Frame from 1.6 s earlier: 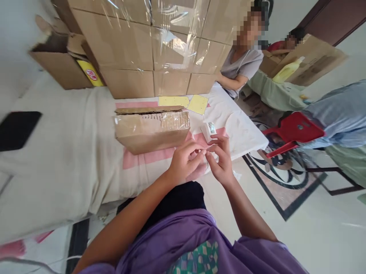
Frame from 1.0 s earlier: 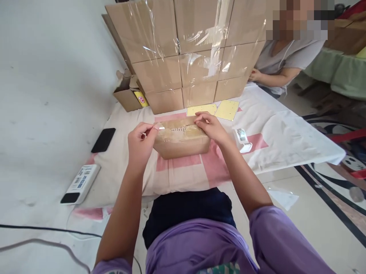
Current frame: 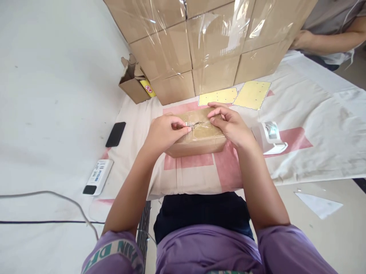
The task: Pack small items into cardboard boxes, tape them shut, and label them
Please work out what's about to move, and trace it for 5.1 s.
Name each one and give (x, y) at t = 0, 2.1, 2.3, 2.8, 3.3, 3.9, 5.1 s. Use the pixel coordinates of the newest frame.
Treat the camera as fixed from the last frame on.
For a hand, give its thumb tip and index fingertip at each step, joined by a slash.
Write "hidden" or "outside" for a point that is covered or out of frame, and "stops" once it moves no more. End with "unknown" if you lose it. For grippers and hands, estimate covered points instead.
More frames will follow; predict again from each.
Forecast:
brown cardboard box: (196, 133) outside (365, 90) (313, 58) (316, 59) stops
brown cardboard box: (133, 84) (133, 84) (133, 84) (133, 84) (133, 84) (128, 80) (140, 112)
yellow product carton: (148, 88) (148, 88) (148, 88) (148, 88) (148, 88) (143, 83) (166, 134)
left hand: (190, 128)/(186, 130) (202, 104)/(200, 102) (210, 119)/(207, 117) (211, 118)/(209, 117) (190, 117)/(196, 115) (142, 91)/(124, 91) (153, 142)/(122, 127)

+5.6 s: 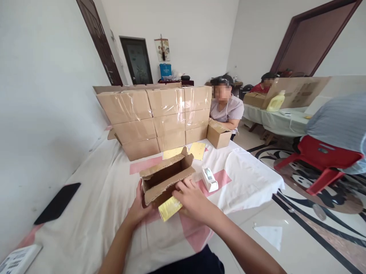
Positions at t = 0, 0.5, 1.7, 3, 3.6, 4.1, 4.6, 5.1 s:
yellow product carton: (173, 205) (198, 205) (170, 176) (168, 177) (170, 176) (170, 176) hidden hidden
right hand: (176, 205)/(175, 199) (206, 213)/(199, 186) (179, 177)/(173, 172) (175, 174)/(170, 168) (199, 170)/(187, 166) (197, 183)/(191, 170) (192, 173)/(190, 160) (191, 173)/(192, 156)

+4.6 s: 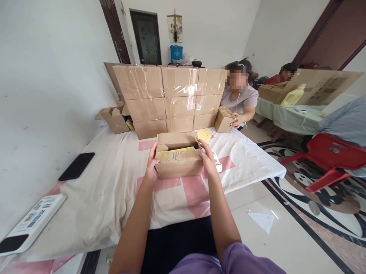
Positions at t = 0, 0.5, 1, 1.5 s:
left hand: (159, 160)/(155, 141) (160, 156)/(152, 137) (158, 154)/(164, 154) (161, 156)/(165, 157)

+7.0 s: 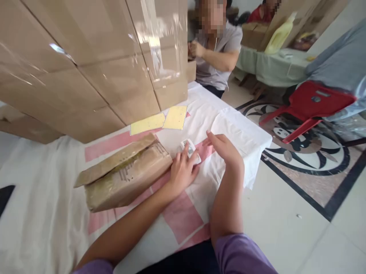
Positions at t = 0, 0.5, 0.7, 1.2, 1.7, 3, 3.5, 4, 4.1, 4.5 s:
strip of clear tape: hidden hidden hidden hidden hidden hidden (202, 168) (143, 156) (132, 150) (118, 152)
left hand: (196, 165)/(197, 149) (197, 161)/(190, 141) (198, 161)/(190, 142) (198, 162)/(190, 143) (198, 161)/(189, 143) (197, 163)/(192, 143) (190, 167)/(194, 152) (129, 160)/(137, 167) (103, 155)/(115, 163) (94, 156)/(97, 163)
right hand: (205, 128)/(203, 145) (198, 136)/(197, 154) (192, 139)/(195, 155) (194, 149)/(195, 154) (196, 150)/(197, 156) (200, 157)/(201, 163) (205, 166)/(204, 169) (146, 160)/(140, 157) (145, 151)/(138, 129) (143, 151)/(133, 142)

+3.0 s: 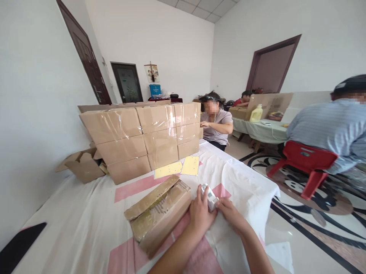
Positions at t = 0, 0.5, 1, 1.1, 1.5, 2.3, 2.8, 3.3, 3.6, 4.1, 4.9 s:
strip of clear tape: hidden (219, 207) (181, 188) (176, 183) (160, 187) (156, 194) (157, 196) (157, 193) (157, 194) (156, 196) hidden
left hand: (213, 208)/(207, 187) (209, 208)/(211, 193) (175, 189)/(177, 196) (167, 182)/(169, 189) (150, 186)/(147, 194) (143, 206)/(139, 215) (141, 215)/(142, 221) (140, 210)/(140, 217) (142, 211)/(141, 217) (146, 210)/(137, 207) (146, 203)/(143, 206)
right hand: (216, 199)/(217, 208) (222, 203)/(221, 210) (182, 192)/(177, 190) (181, 185)/(177, 170) (175, 189)/(167, 181) (175, 189)/(168, 182) (174, 189)/(169, 182) (174, 189)/(169, 182) (174, 189)/(169, 181) (175, 188)/(168, 181) (174, 191)/(175, 171)

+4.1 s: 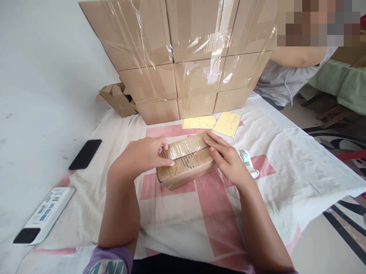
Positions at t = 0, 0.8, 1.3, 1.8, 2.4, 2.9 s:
brown cardboard box: (186, 161) (192, 160) (231, 141) (273, 109) (275, 102) (268, 100)
right hand: (210, 149)/(202, 138) (210, 153)/(213, 128) (249, 167)/(267, 132) (270, 118)/(293, 110) (268, 110)/(291, 105) (262, 111)/(293, 98)

